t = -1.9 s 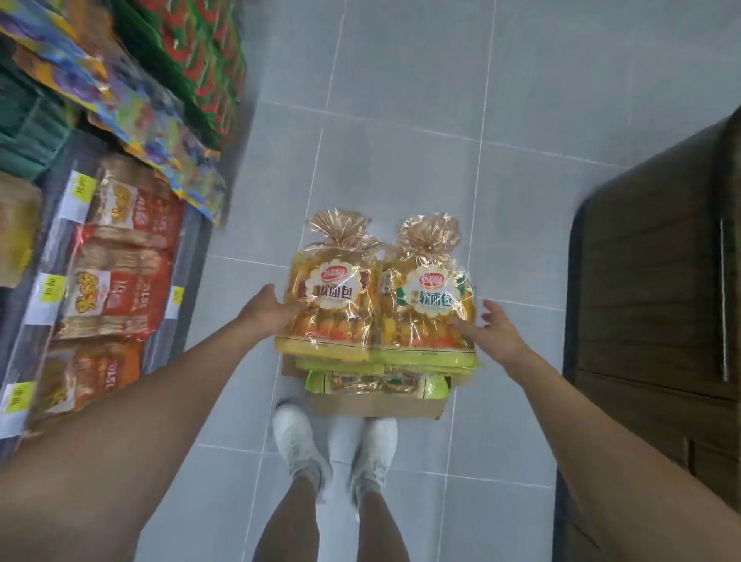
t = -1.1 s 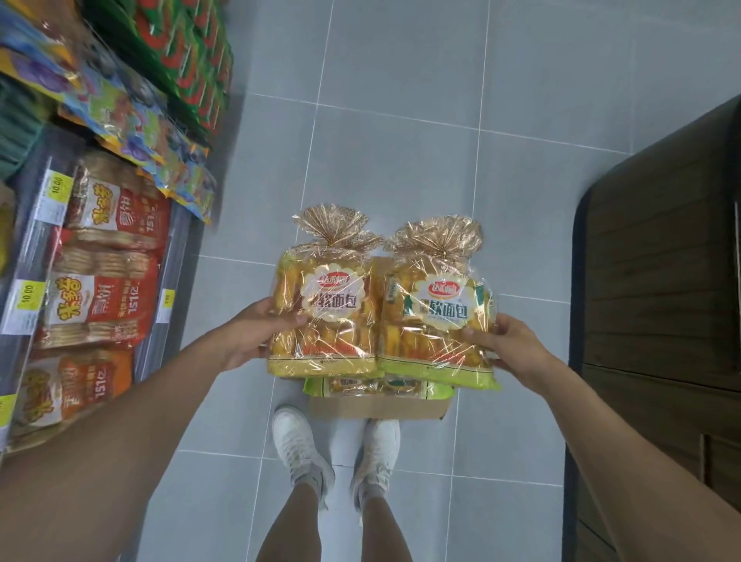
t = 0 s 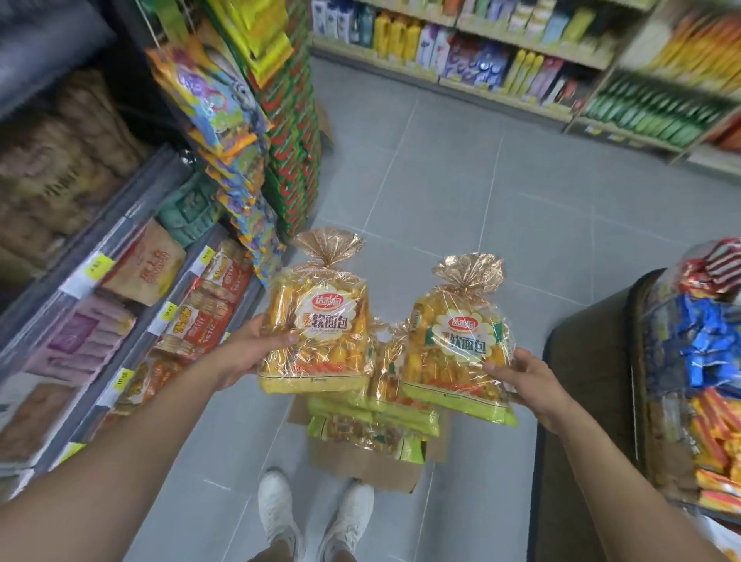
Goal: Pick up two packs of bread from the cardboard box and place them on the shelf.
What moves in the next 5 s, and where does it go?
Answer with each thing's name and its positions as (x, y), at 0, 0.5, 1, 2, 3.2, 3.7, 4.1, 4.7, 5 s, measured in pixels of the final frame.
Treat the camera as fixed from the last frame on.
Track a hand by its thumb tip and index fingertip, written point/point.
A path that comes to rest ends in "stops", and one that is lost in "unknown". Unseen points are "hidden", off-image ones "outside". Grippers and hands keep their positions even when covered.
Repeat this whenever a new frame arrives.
yellow-trimmed bread pack: (318, 327) (128, 355) outside outside outside outside outside outside outside
green-trimmed bread pack: (460, 351) (351, 312) (22, 440) outside outside outside outside outside outside
left hand: (305, 338)/(287, 315) (103, 390)/(88, 347) outside outside outside outside outside outside outside
right hand: (483, 365)/(488, 358) (381, 323)/(392, 309) (68, 458)/(97, 394) outside outside outside outside outside outside

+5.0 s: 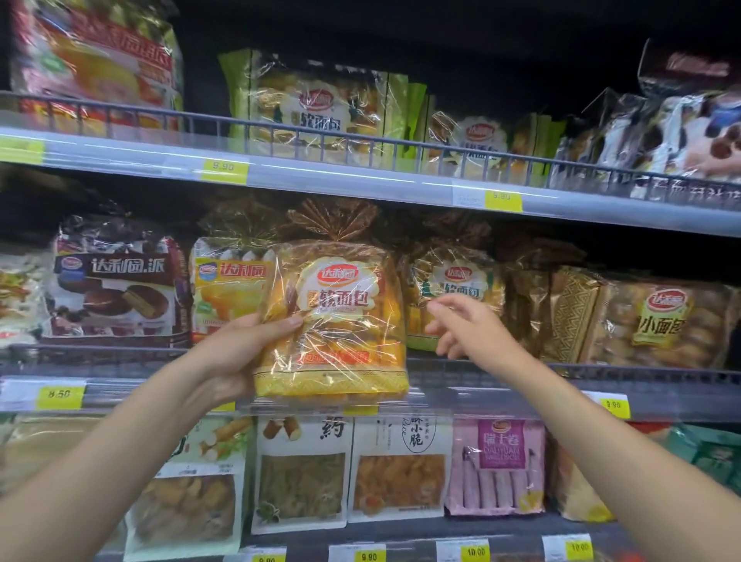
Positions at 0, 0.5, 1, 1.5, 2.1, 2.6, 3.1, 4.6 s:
yellow-trimmed bread pack: (333, 313) (354, 297) (352, 279) (347, 292) (345, 289) (342, 286) hidden hidden
left hand: (312, 321)/(313, 321) (316, 298)/(318, 295) (319, 298)/(317, 287) (299, 326)/(323, 310) (321, 333)/(344, 319) (363, 324)/(369, 295) (634, 519)/(632, 440) unknown
right hand: (429, 305)/(426, 306) (406, 302)/(403, 311) (400, 292)/(415, 283) (396, 320)/(401, 306) (360, 326)/(361, 319) (377, 322)/(380, 303) (740, 558)/outside unknown

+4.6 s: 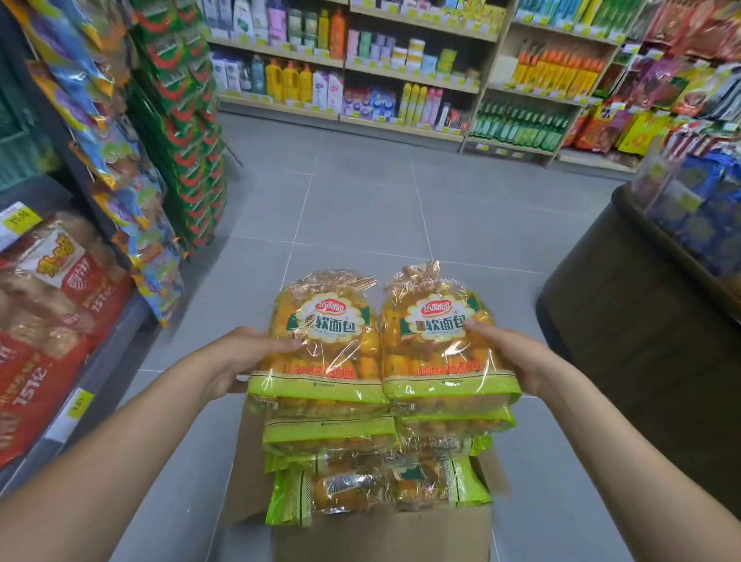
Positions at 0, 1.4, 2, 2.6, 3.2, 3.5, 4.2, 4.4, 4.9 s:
green-trimmed bread pack: (323, 344) outside hidden hidden hidden hidden hidden hidden hidden
green-trimmed bread pack: (442, 344) (286, 141) outside hidden hidden hidden hidden hidden hidden
left hand: (310, 346)/(291, 353) outside unknown
right hand: (460, 328)/(456, 342) (324, 160)/(341, 143) outside unknown

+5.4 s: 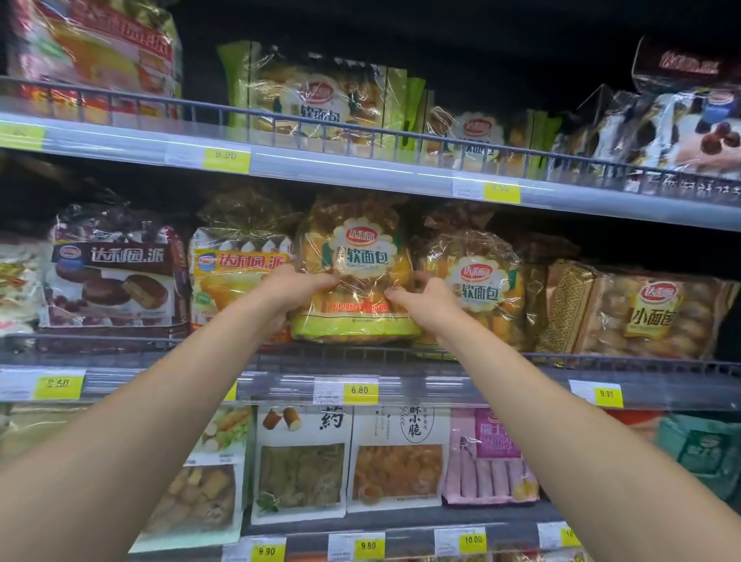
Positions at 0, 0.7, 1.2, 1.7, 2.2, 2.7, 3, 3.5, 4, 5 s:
green-trimmed bread pack: (354, 272) (363, 289) (362, 287) (362, 285) (390, 281) stops
left hand: (342, 273)/(321, 271) (326, 312)/(307, 271) (335, 333)/(351, 324) (358, 326)/(355, 318) (517, 416)/(519, 375) outside outside unknown
right hand: (384, 285)/(410, 272) (387, 318)/(412, 307) (374, 327)/(371, 321) (378, 325)/(386, 316) (575, 416)/(582, 383) outside unknown

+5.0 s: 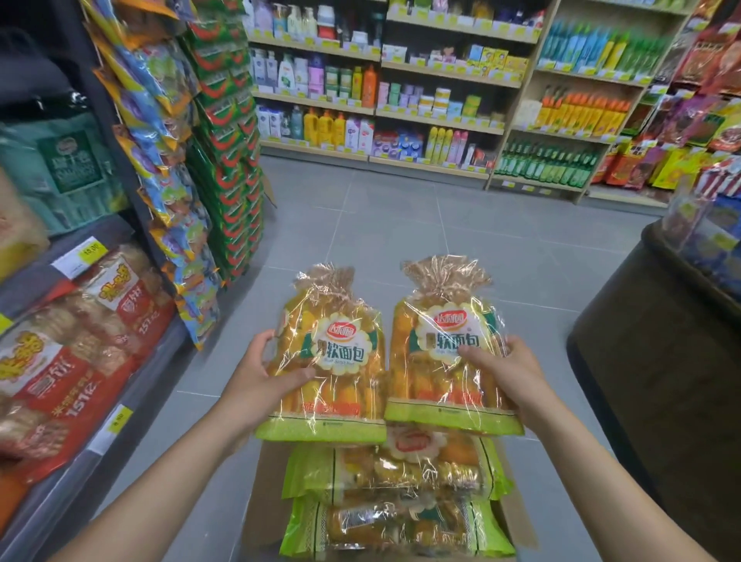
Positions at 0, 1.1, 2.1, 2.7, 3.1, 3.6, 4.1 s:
green-trimmed bread pack: (449, 359) outside hidden hidden hidden hidden hidden
right hand: (455, 352)/(482, 342) (7, 75)/(98, 50) unknown

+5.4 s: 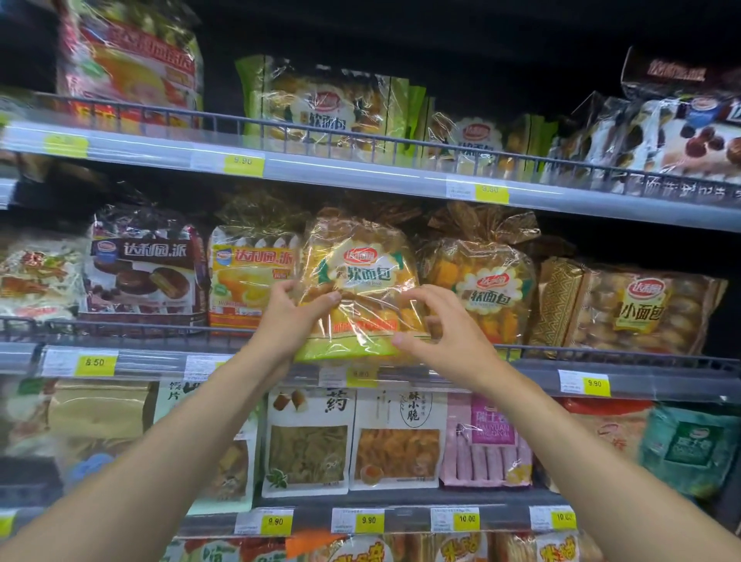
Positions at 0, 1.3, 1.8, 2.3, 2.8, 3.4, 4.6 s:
green-trimmed bread pack: (359, 287) (372, 265) (371, 267) (372, 286) (372, 286) (373, 286) (378, 283)
left hand: (342, 288)/(299, 271) (358, 279)/(334, 243) (353, 283)/(334, 245) (362, 314)/(358, 253) (365, 317)/(364, 250) (363, 316)/(365, 255) (567, 419)/(577, 354)
right hand: (393, 337)/(399, 293) (386, 317)/(401, 281) (384, 320)/(401, 283) (376, 326)/(384, 282) (379, 322)/(385, 280) (378, 317)/(385, 279) (645, 421)/(667, 369)

